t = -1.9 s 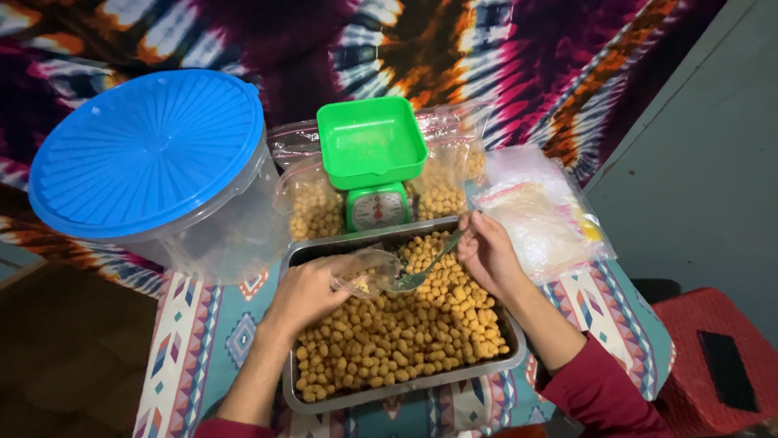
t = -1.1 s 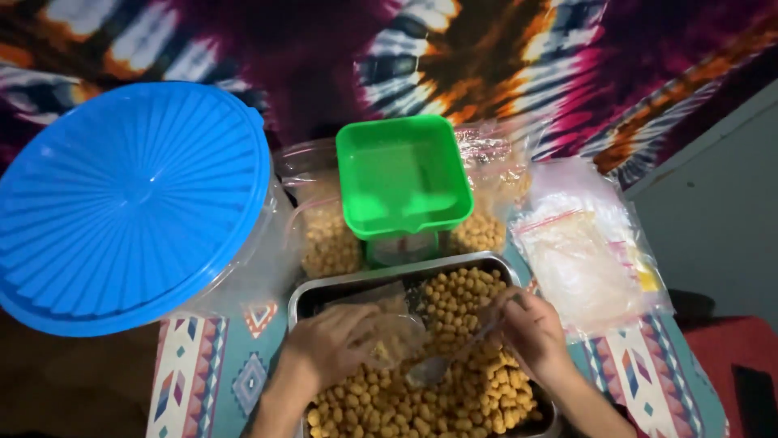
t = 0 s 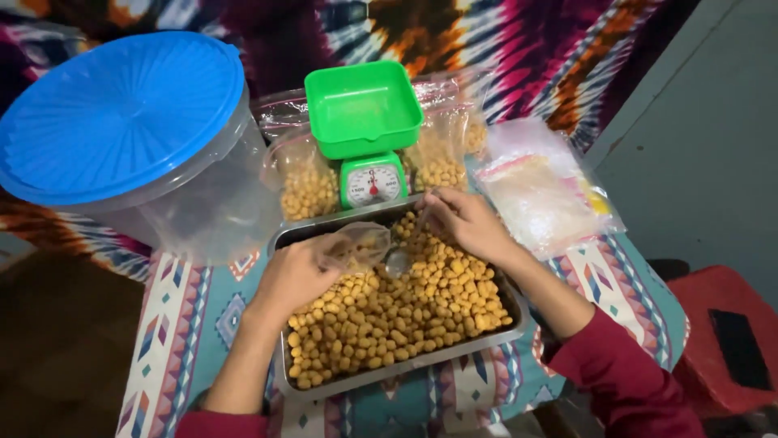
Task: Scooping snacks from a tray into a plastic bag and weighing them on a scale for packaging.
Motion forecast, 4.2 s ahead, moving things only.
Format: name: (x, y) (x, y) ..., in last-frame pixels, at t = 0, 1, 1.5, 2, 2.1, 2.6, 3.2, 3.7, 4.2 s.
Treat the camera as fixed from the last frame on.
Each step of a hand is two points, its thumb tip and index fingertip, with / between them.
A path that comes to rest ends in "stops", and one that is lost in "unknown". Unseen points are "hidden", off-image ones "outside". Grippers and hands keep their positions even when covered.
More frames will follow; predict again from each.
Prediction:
metal spoon: (406, 247) (410, 236) (422, 254) (416, 237) (425, 237) (413, 227) (400, 248) (407, 236) (415, 230)
left hand: (335, 259)/(347, 239) (341, 254)/(344, 238) (353, 264)/(360, 233) (356, 260)/(358, 225) (346, 252)/(355, 224) (339, 253)/(346, 230) (338, 259)/(344, 235) stops
right hand: (426, 194)/(423, 218) (439, 188)/(427, 204) (449, 186)/(439, 202) (468, 178)/(450, 192) (471, 171)/(449, 187) (438, 187)/(428, 201) (428, 208)/(416, 219) (451, 180)/(434, 196) (461, 175)/(442, 186)

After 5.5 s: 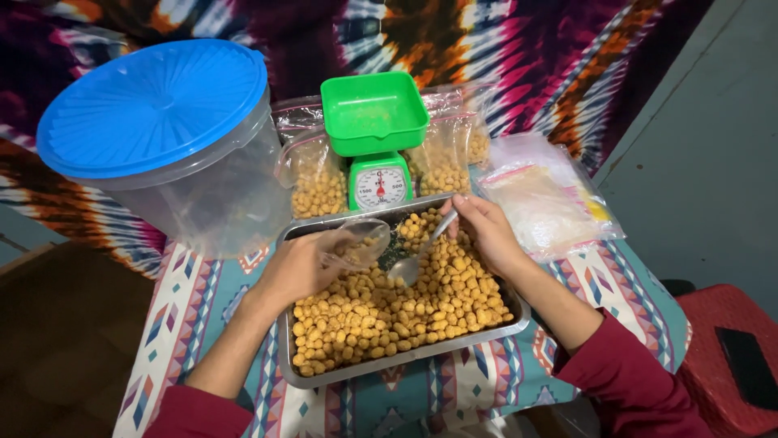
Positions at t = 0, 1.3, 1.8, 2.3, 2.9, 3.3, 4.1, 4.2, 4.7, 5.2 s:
metal spoon: (423, 251) (409, 250) (418, 245) (427, 262) (413, 253) (428, 249) (414, 250) (414, 249) (422, 271) (422, 254)
right hand: (456, 195)/(440, 208) (437, 209)/(425, 229) (464, 191)/(446, 204) (459, 199)/(442, 213) (463, 200)/(446, 212) (473, 189)/(453, 202) (450, 203)/(433, 221) (453, 199)/(434, 218) (456, 206)/(437, 223) (476, 193)/(457, 210)

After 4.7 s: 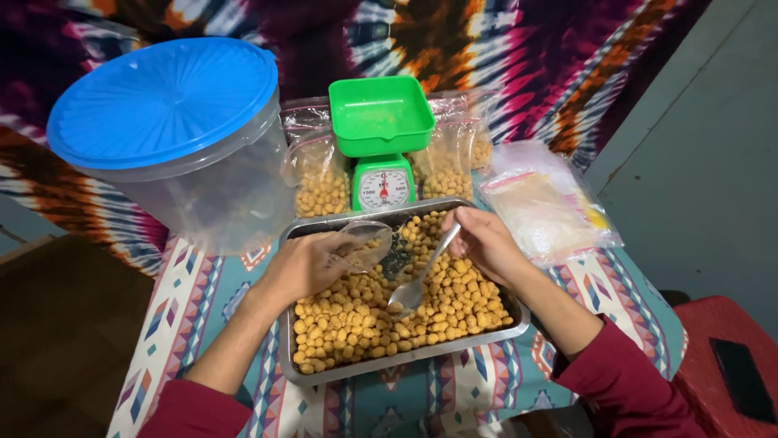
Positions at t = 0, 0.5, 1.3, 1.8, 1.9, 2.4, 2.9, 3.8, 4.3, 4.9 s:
metal spoon: (423, 273) (424, 256) (409, 250) (414, 257) (418, 263) (428, 240) (447, 255) stops
right hand: (458, 209)/(439, 225) (479, 198)/(459, 213) (441, 219)/(425, 226) (459, 204)/(440, 216) (459, 204)/(442, 216) (477, 199)/(458, 214) (485, 186)/(465, 206) (479, 188)/(460, 206) stops

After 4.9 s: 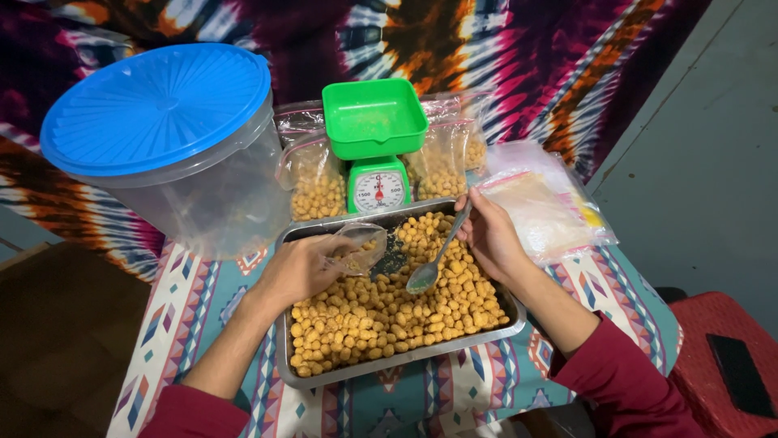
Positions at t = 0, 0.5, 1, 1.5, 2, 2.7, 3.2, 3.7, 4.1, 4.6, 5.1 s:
metal spoon: (439, 255) (408, 247) (325, 303) hidden hidden hidden hidden hidden hidden hidden (451, 226)
clear plastic zip bag, partly filled with snacks: (359, 247) (324, 229) (311, 223) (313, 221) (329, 237) (335, 245) (344, 241) (347, 243) stops
left hand: (339, 269)/(355, 251) (315, 232)/(321, 229) (300, 217)/(306, 210) (308, 222)/(311, 214) (330, 243)/(335, 223) (337, 264)/(326, 245) (352, 268)/(353, 267) (351, 269)/(355, 266) (347, 260)/(356, 260) (347, 263)/(360, 261) (359, 277)/(323, 210)
right hand: (473, 189)/(454, 206) (454, 203)/(440, 207) (358, 329)/(333, 328) (379, 309)/(374, 306) (380, 300)/(376, 301) (404, 256)/(392, 253) (386, 233)/(370, 231) (383, 249)/(366, 253) (382, 244)/(372, 242) (397, 221)/(387, 221) (481, 159)/(469, 167)

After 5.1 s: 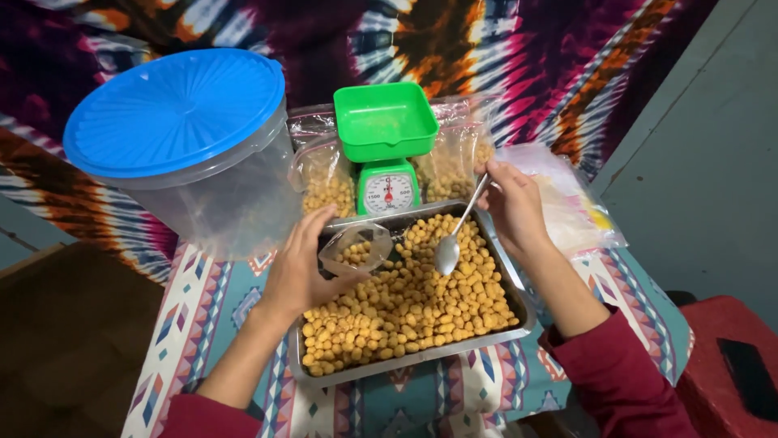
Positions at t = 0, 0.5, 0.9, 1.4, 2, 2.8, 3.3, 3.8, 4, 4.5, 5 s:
metal spoon: (458, 227) (424, 255) (435, 242) (427, 253) (418, 260) (439, 255) (428, 266) (423, 262) (428, 261) (430, 247) (425, 258)
left hand: (368, 278)/(333, 211) (371, 289)/(359, 226) (367, 284)/(343, 215) (371, 287)/(339, 215) (375, 287)/(360, 229) stops
right hand: (488, 162)/(477, 169) (444, 212)/(435, 223) (446, 211)/(442, 235) (442, 211)/(438, 238) (438, 216)/(431, 233) (453, 201)/(444, 221) (438, 220)/(436, 240) (447, 206)/(439, 227) (451, 202)/(440, 223) (454, 201)/(442, 217) (440, 210)/(437, 238)

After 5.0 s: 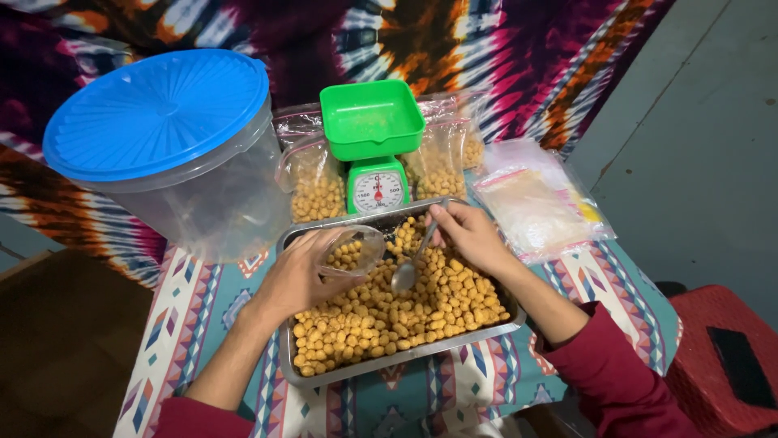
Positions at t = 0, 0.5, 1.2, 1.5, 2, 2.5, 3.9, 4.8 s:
metal spoon: (417, 254) (425, 254) (435, 247) (421, 257) (419, 262) (425, 259) (417, 265) (425, 247)
right hand: (431, 206)/(428, 234) (445, 199)/(434, 216) (460, 186)/(444, 205) (436, 207)/(429, 232) (436, 203)/(428, 224) (444, 198)/(432, 216) (426, 211)/(426, 238) (450, 192)/(436, 210)

